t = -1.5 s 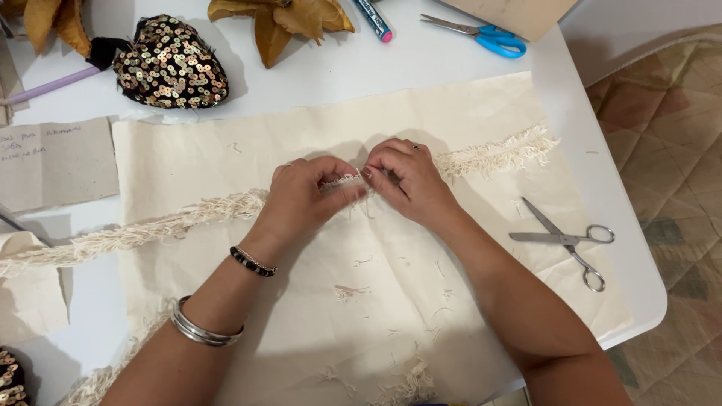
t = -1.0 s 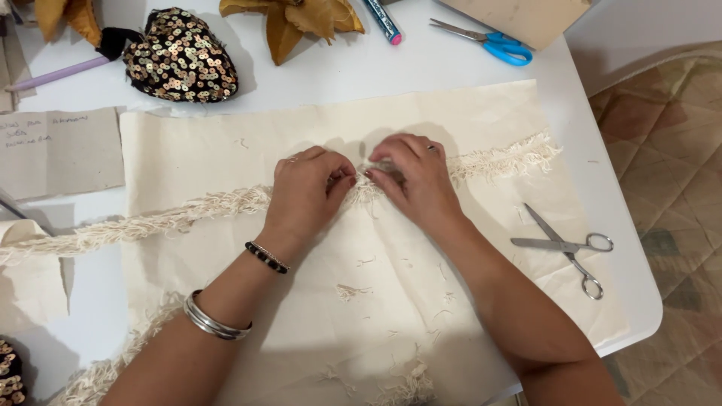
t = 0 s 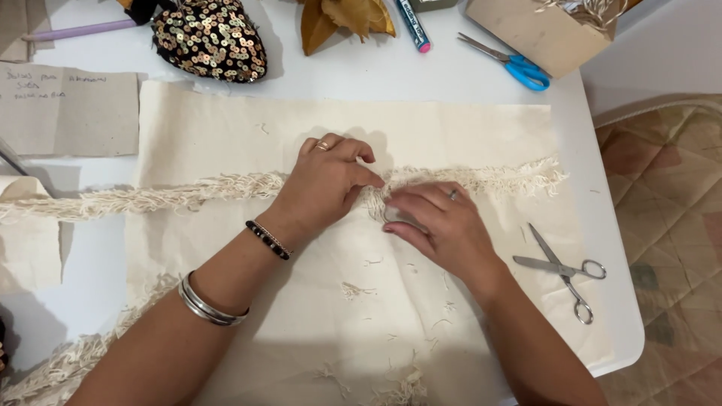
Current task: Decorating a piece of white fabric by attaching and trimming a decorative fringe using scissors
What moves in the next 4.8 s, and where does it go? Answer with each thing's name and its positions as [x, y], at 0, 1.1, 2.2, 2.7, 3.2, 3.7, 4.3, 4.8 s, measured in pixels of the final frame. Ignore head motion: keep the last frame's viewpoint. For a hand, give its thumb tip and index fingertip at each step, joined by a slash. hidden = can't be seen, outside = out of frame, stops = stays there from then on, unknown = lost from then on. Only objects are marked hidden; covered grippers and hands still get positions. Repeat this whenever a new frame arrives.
cream fringe trim: [377, 192] [373, 190] [327, 192] [319, 191] [318, 193] [311, 199] [309, 202] [291, 205]
left hand: [362, 182]/[375, 188] [347, 184]/[378, 180] [297, 219]/[305, 205] [341, 251]/[336, 215] [330, 246]/[325, 214] [254, 200]/[260, 186] [246, 214]/[247, 217] [250, 237]/[248, 230]
right hand: [383, 229]/[386, 207] [357, 263]/[369, 243] [343, 195]/[341, 190] [338, 188]/[328, 177] [326, 186]/[326, 175] [323, 193]/[321, 179] [326, 191]/[302, 186] [288, 205]/[286, 199]

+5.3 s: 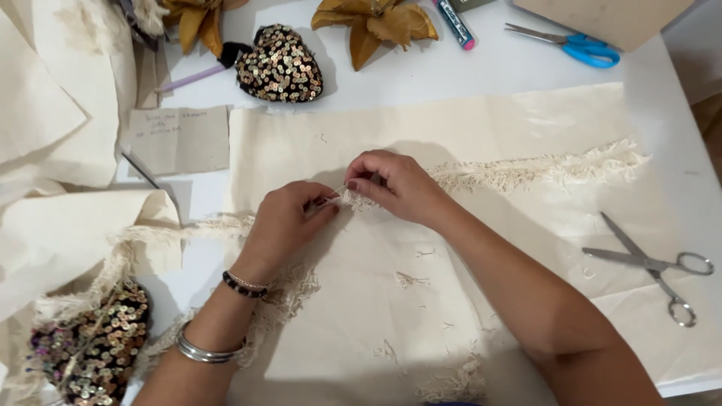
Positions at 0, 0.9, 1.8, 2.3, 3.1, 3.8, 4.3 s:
cream fringe trim: [354, 200] [362, 195] [347, 196] [343, 193] [381, 185] stops
silver metal scissors: [650, 263] [650, 263] [650, 263] [650, 263] [645, 261] [659, 284] [640, 244]
left hand: [336, 211]/[334, 200] [334, 199]/[334, 207] [314, 195]/[305, 194] [283, 210]/[281, 202] [353, 160]/[357, 168] [365, 182]/[369, 178] [360, 166]/[362, 160]
right hand: [349, 185]/[349, 183] [349, 181]/[352, 189] [350, 192]/[336, 186] [351, 197]/[336, 157] [678, 297]/[662, 260] [671, 323]/[677, 298] [623, 279]/[640, 259]

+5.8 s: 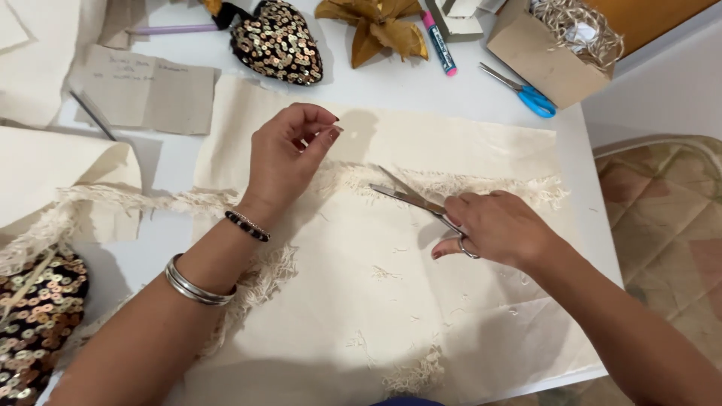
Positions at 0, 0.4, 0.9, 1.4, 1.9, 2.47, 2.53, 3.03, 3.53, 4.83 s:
cream fringe trim: [355, 177] [342, 175] [342, 175] [342, 175] [363, 184] [363, 180] [364, 178] [356, 176] [361, 173] [356, 202]
silver metal scissors: [429, 206] [404, 201] [403, 200] [421, 201] [298, 132] [278, 154] [278, 152] [364, 259] [399, 274] [399, 274]
left hand: [331, 133]/[332, 122] [289, 136]/[284, 117] [93, 170]/[81, 149] [172, 211]/[165, 187] [164, 201]/[166, 183] [79, 202]/[114, 190] [97, 187]/[118, 185] [209, 207]/[232, 179] [188, 175]/[183, 162] unknown
right hand: [434, 253]/[460, 224] [412, 250]/[438, 222] [412, 247]/[435, 218] [436, 253]/[471, 225] [274, 165]/[286, 152] [281, 173]/[286, 157] [282, 170]/[286, 158] [409, 281]/[394, 249] [558, 171]/[564, 172] [564, 201]/[572, 199]

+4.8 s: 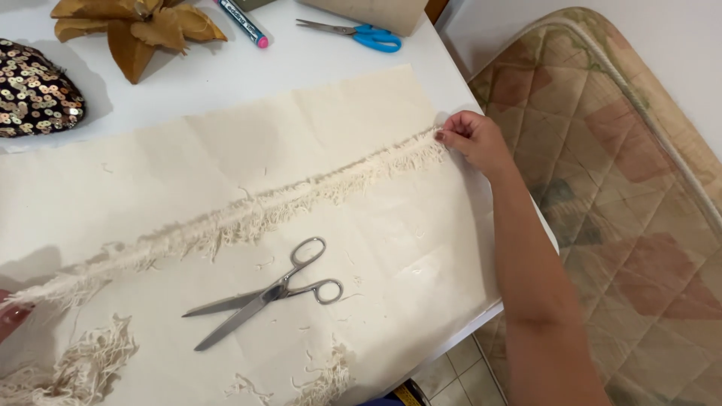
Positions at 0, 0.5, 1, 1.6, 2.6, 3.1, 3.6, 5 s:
cream fringe trim: [248, 217] [255, 213] [258, 208] [238, 212] [232, 214] [239, 214] [232, 213] [202, 224]
right hand: [434, 136]/[442, 131] [437, 122]/[443, 118] [440, 117]/[448, 112] [387, 109]/[392, 97] [110, 259]/[80, 265] [117, 259]/[66, 268] [88, 259]/[46, 270] [45, 276]/outside

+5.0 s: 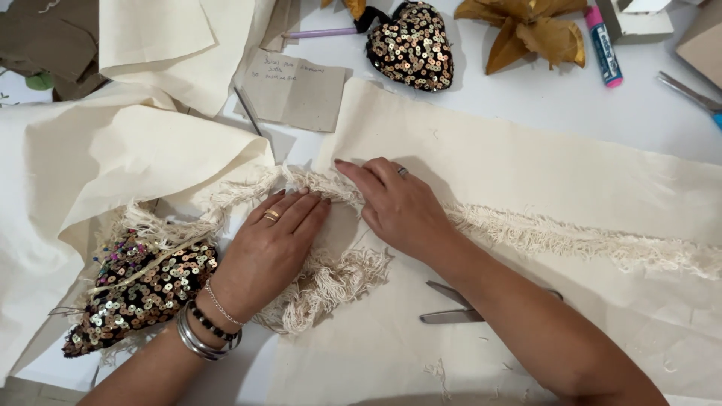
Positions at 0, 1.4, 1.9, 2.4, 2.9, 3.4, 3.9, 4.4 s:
cream fringe trim: [479, 222] [481, 222] [484, 223] [506, 238] [475, 221] [448, 227] [426, 225] [383, 212]
silver metal scissors: [483, 312] [483, 312] [483, 312] [483, 312] [483, 312] [497, 312] [492, 298] [371, 193]
left hand: [314, 225]/[327, 208] [308, 229]/[308, 204] [323, 229]/[323, 199] [313, 231]/[309, 210] [309, 159]/[309, 163] [306, 150]/[304, 148] [308, 145]/[298, 139] [302, 146]/[303, 136]
right hand: [369, 196]/[336, 175] [366, 200]/[331, 177] [366, 200]/[331, 171] [384, 203]/[366, 171] [556, 358]/[540, 319] [551, 342]/[522, 306] [528, 344]/[514, 312] [386, 255]/[417, 215]

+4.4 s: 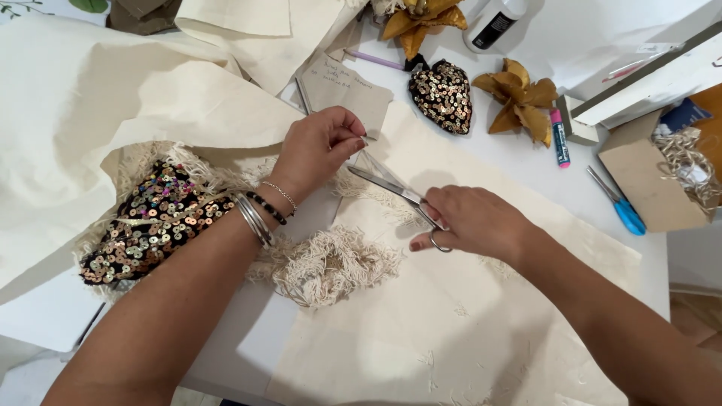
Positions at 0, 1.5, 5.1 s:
cream fringe trim: [415, 214] [487, 241] [467, 242]
silver metal scissors: [408, 196] [449, 153] [711, 304]
left hand: [358, 143]/[362, 135] [330, 173]/[328, 169] [304, 160]/[292, 158]
right hand: [411, 250]/[438, 223] [407, 160]/[396, 152] [659, 318]/[677, 326]

